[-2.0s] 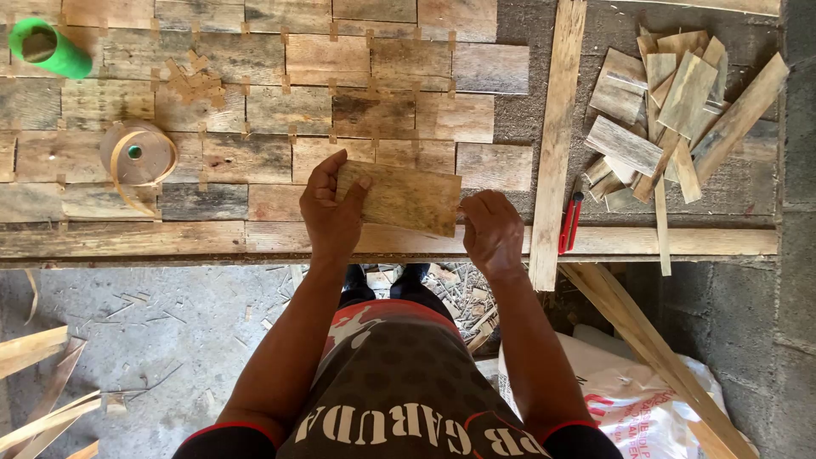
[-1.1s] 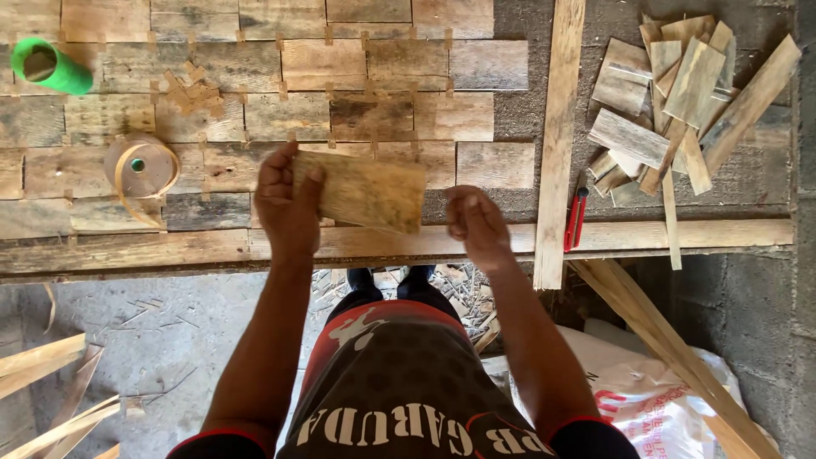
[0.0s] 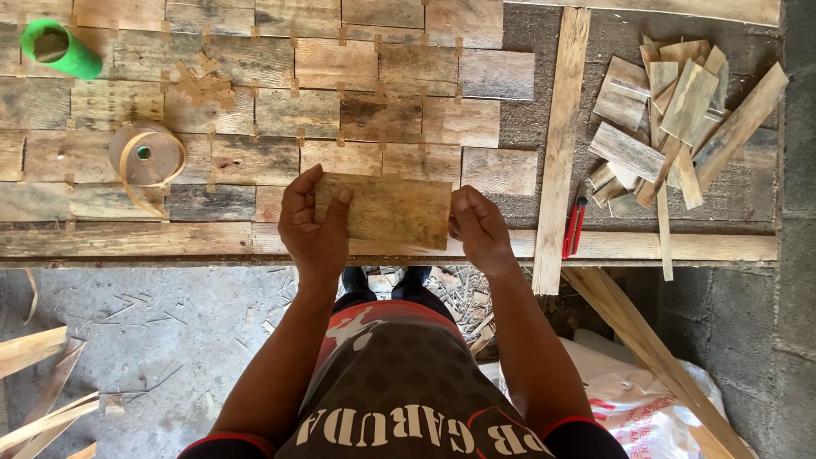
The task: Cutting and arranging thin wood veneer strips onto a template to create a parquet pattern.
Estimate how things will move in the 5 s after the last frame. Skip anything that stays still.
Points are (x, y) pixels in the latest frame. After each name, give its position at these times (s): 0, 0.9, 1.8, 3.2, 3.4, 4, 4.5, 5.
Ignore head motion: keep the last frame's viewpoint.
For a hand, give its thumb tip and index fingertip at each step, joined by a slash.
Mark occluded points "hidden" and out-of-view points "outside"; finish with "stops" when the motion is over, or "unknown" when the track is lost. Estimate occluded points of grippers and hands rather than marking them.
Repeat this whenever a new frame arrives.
rectangular wood veneer piece: (384, 210) (395, 208) (398, 199) (338, 177) (348, 187) (398, 191) stops
left hand: (344, 193)/(320, 169) (354, 192)/(330, 173) (356, 185)/(331, 162) (336, 221)/(324, 203) (359, 229)/(348, 216) (344, 232)/(342, 220) (345, 241)/(349, 219) (352, 237)/(354, 210)
right hand: (460, 200)/(455, 219) (467, 201)/(452, 198) (447, 218)/(434, 228) (395, 268)/(407, 261) (395, 245)/(394, 240) (444, 190)/(444, 194) (434, 189)/(438, 189) (437, 191)/(442, 190)

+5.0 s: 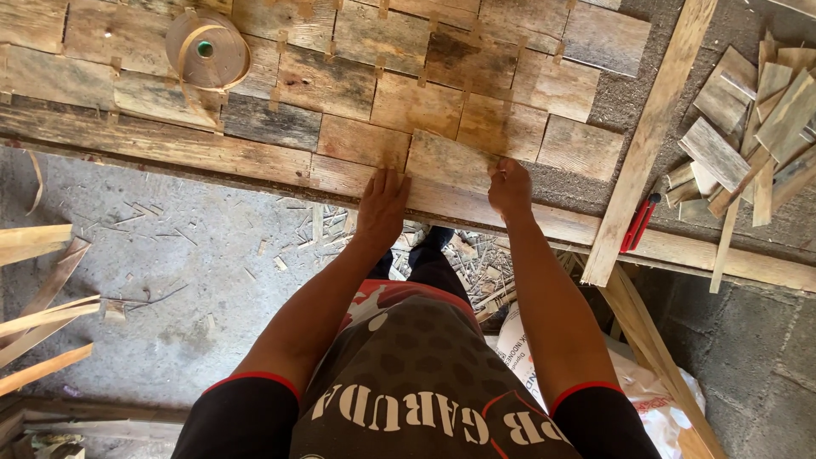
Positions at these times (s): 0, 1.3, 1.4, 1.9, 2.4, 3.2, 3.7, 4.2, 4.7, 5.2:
rectangular wood veneer piece: (451, 163) (450, 162) (450, 161) (448, 159) (448, 161) (450, 156) (453, 160) (452, 160) (453, 162) (421, 158)
red utility knife: (641, 221) (641, 221) (641, 221) (641, 221) (641, 221) (641, 221) (641, 221) (650, 205) (559, 171) (442, 148)
left hand: (399, 201)/(408, 172) (404, 199)/(406, 171) (403, 198)/(406, 173) (403, 199)/(405, 171) (393, 200)/(398, 182) (450, 198)/(455, 170) (453, 194)/(461, 167) (451, 194)/(462, 168) (451, 193)/(462, 169) (453, 196)/(457, 174)
right hand: (492, 169)/(496, 169) (499, 169)/(499, 166) (484, 177)/(485, 170) (462, 192)/(465, 166) (465, 192)/(465, 167) (470, 202)/(464, 172) (588, 190)/(595, 182) (637, 213)/(648, 216) (553, 178)/(551, 159) (447, 155)/(446, 146)

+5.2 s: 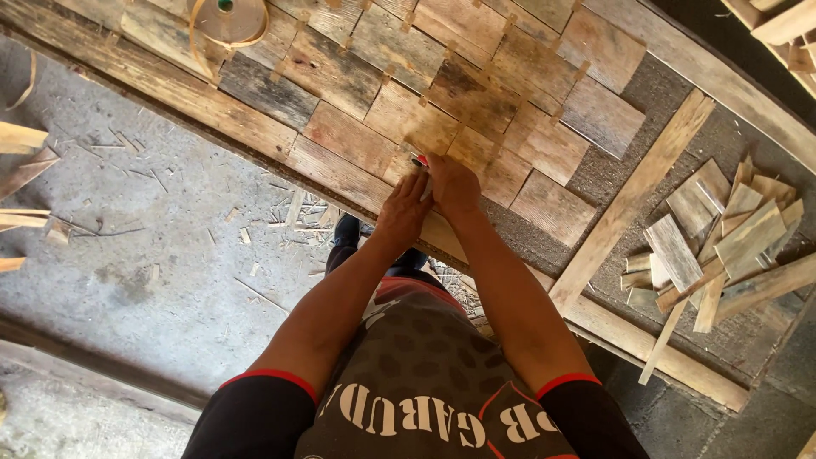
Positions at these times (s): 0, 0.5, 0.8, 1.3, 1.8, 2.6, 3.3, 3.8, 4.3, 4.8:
rectangular wood veneer piece: (403, 166) (399, 166) (398, 167) (398, 167) (400, 166) (460, 165) (515, 156) (506, 164) (508, 166) (511, 172)
red utility knife: (422, 161) (419, 161) (418, 161) (418, 160) (416, 158) (488, 157) (533, 163) (529, 164) (532, 171) (537, 191)
left hand: (423, 211)/(433, 191) (421, 213)/(434, 187) (422, 212)/(433, 185) (422, 210)/(433, 185) (424, 212)/(431, 188) (451, 180)/(435, 153) (496, 192)/(507, 178) (482, 218)/(503, 179) stops
right hand: (428, 171)/(430, 162) (430, 171)/(429, 162) (430, 172)/(428, 163) (431, 173)/(428, 161) (427, 170)/(429, 160) (484, 170)/(491, 155) (523, 190)/(540, 165) (522, 188)/(536, 163) (517, 191)/(543, 163) (514, 222)/(523, 195)

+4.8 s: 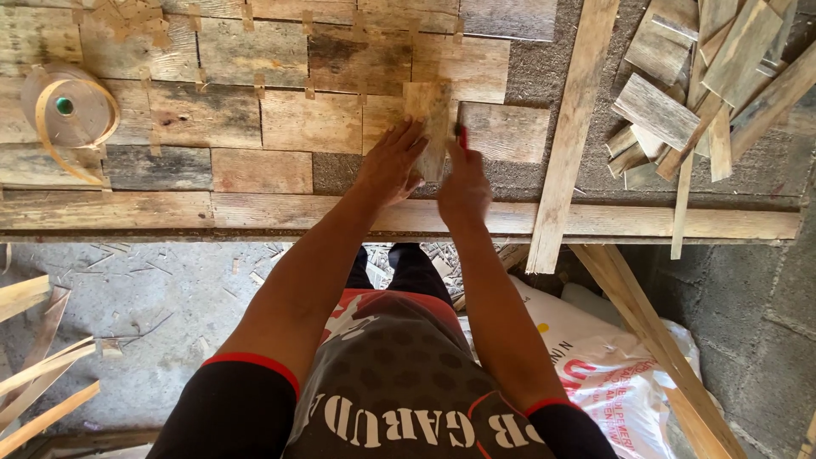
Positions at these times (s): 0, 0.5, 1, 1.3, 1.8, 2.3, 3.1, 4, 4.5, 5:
rectangular wood veneer piece: (428, 125) (427, 131) (431, 130) (431, 135) (412, 142) stops
red utility knife: (462, 135) (588, 222) (564, 242) (498, 262) (465, 248) stops
long wooden straightedge strip: (571, 124) (572, 114) (559, 129) (483, 138) (437, 144) stops
left hand: (421, 183)/(425, 137) (420, 166)/(429, 135) (406, 167)/(430, 137) (400, 167)/(430, 139) (402, 157)/(416, 113) (401, 155)/(421, 125) (400, 154)/(420, 124) (403, 158)/(422, 123) (405, 168)/(421, 123) (405, 166)/(423, 122)
right hand: (454, 178)/(450, 146) (528, 230)/(572, 223) (509, 255)/(539, 246) (443, 275)/(475, 262) (413, 270)/(449, 249) stops

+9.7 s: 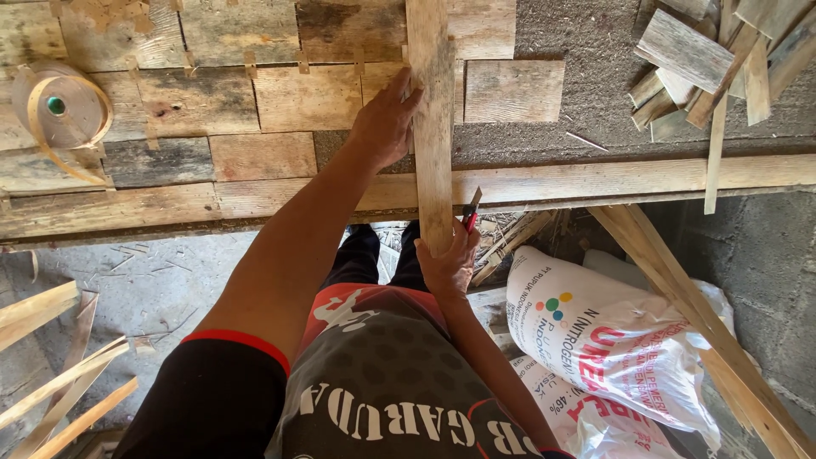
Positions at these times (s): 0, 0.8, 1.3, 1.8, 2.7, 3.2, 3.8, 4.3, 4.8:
rectangular wood veneer piece: (412, 121) (396, 31) (396, 31) (396, 31) (396, 31) (396, 31) (396, 31) (396, 31) hidden
red utility knife: (472, 215) (457, 105) (443, 70) (440, 79) (440, 132) (438, 146) (438, 172) (451, 160) (434, 70)
long wooden straightedge strip: (432, 102) (424, 96) (421, 89) (421, 86) (420, 92) (418, 91) stops
left hand: (406, 129)/(419, 83) (414, 115)/(426, 78) (420, 108)/(420, 79) (424, 108)/(423, 73) (417, 112)/(420, 77) (415, 127)/(417, 79) stops
right hand: (417, 243)/(456, 218) (456, 138)/(470, 92) (441, 102)/(455, 61) (448, 112)/(448, 71) (449, 166)/(449, 124) (445, 180)/(446, 137) (439, 205)/(447, 166) (455, 180)/(458, 150) (442, 93)/(439, 57)

